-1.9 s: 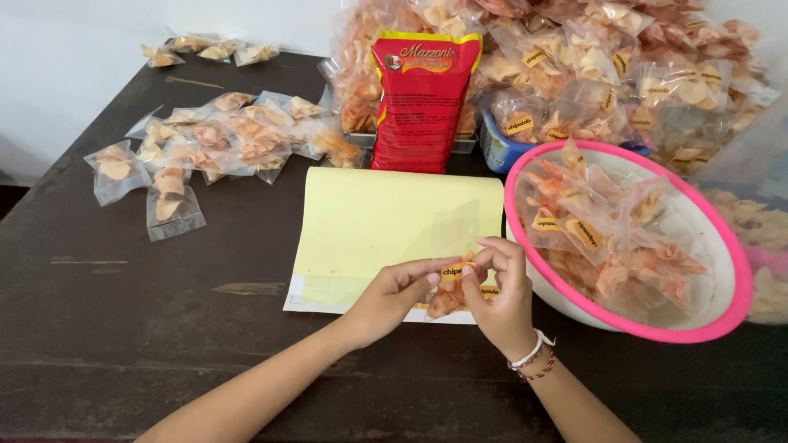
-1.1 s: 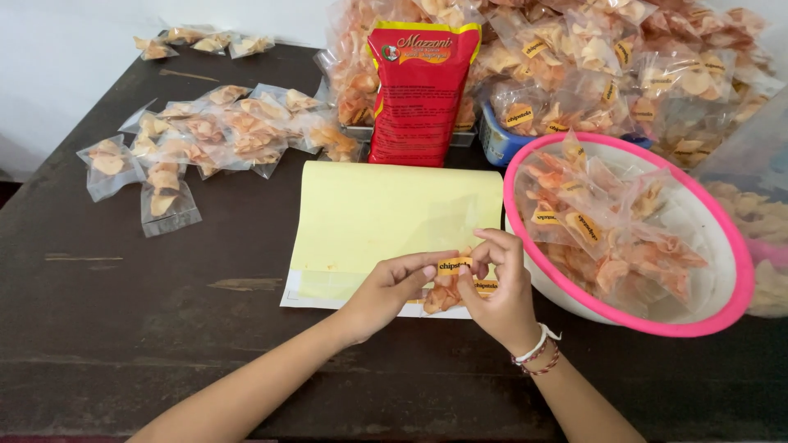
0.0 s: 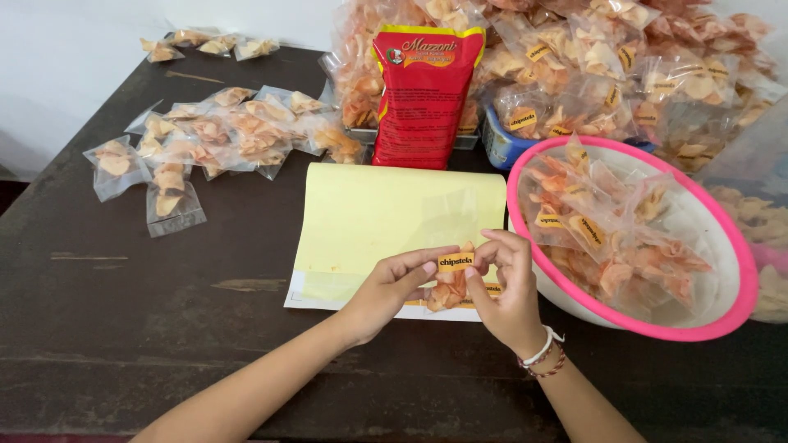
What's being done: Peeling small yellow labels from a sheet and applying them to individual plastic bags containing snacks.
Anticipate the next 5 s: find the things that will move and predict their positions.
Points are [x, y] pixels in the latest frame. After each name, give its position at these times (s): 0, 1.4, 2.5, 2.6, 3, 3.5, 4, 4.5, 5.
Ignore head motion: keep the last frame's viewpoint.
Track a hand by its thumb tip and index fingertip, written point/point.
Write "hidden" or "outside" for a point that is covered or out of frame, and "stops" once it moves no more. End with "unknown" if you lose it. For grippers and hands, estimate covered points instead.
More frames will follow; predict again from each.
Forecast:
small clear snack bag with yellow label: [452, 274] [446, 275] [443, 276] [441, 276] [439, 271] [435, 264] [446, 251] [423, 274] [432, 282]
left hand: [434, 267]/[458, 247] [425, 260]/[451, 245] [442, 271]/[451, 245] [439, 270]/[448, 243] [429, 266]/[439, 239] [430, 257]/[446, 236] [377, 244]/[388, 228] [413, 248]/[408, 202] [408, 242]/[406, 204]
right hand: [470, 267]/[487, 234] [471, 258]/[467, 247] [454, 259]/[452, 251] [454, 260]/[450, 253] [464, 251]/[448, 243] [455, 262]/[455, 246] [467, 252]/[484, 233] [439, 275]/[445, 226] [449, 269]/[444, 234]

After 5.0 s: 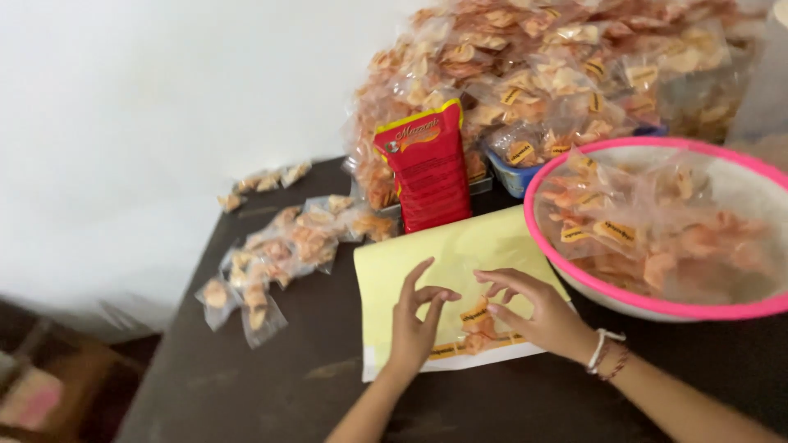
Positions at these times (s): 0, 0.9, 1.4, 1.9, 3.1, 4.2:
left hand: [444, 293]/[432, 261] [464, 302]/[466, 283] [464, 301]/[467, 287] [467, 302]/[473, 296] [468, 305]/[470, 283] [449, 301]/[469, 300]
right hand: [488, 306]/[474, 276] [494, 300]/[482, 276] [496, 293]/[490, 291] [497, 292]/[495, 292] [496, 291]/[499, 264] [504, 291]/[488, 289]

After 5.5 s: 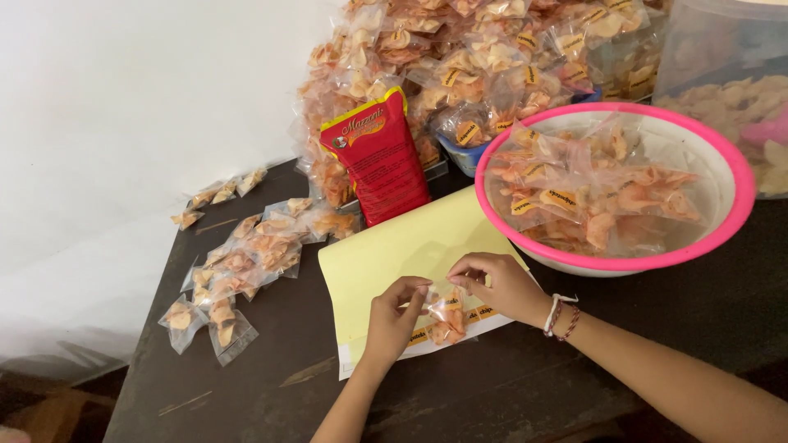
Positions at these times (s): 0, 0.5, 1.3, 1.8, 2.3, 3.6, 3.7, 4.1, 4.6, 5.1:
small clear snack bag with yellow label: [446, 316] [461, 348] [459, 347] [454, 345] [465, 323] [441, 317] [443, 319] [450, 330] [442, 321] [443, 317]
left hand: [427, 287]/[432, 282] [438, 310]/[442, 305] [441, 312]/[442, 308] [438, 312]/[440, 305] [444, 312]/[433, 271] [430, 293]/[430, 289] [431, 293]/[433, 292] [438, 298]/[443, 300] [429, 292]/[434, 293] [427, 291]/[434, 288]
right hand: [453, 278]/[448, 278] [455, 311]/[454, 313] [452, 314]/[456, 310] [453, 310]/[458, 308] [454, 288]/[448, 276] [443, 294]/[443, 278] [443, 299]/[440, 279] [441, 291]/[447, 298] [445, 282]/[453, 290] [449, 279]/[451, 281]

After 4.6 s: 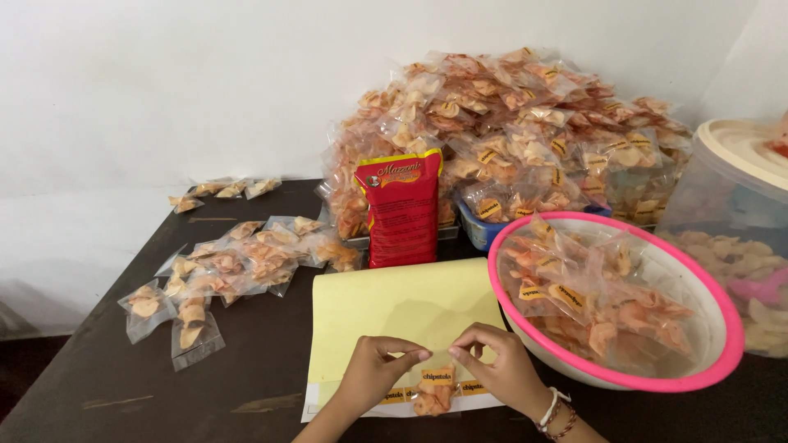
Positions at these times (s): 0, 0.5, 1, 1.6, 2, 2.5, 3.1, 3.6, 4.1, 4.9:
small clear snack bag with yellow label: [436, 388] [435, 384] [436, 399] [437, 401] [435, 391] [437, 390] [438, 404] [437, 395] [431, 391] [430, 387]
left hand: [429, 354]/[432, 355] [426, 352]/[432, 350] [429, 361]/[438, 359] [431, 363]/[439, 359] [425, 355]/[431, 353] [427, 356]/[431, 354] [431, 369]/[437, 363] [427, 367]/[433, 356] [420, 359]/[424, 351] [416, 354]/[421, 347]
right hand: [450, 348]/[454, 358] [451, 346]/[451, 348] [440, 360]/[439, 357] [444, 358]/[448, 361] [454, 348]/[459, 352] [455, 347]/[461, 352] [441, 366]/[448, 366] [453, 356]/[453, 357] stops

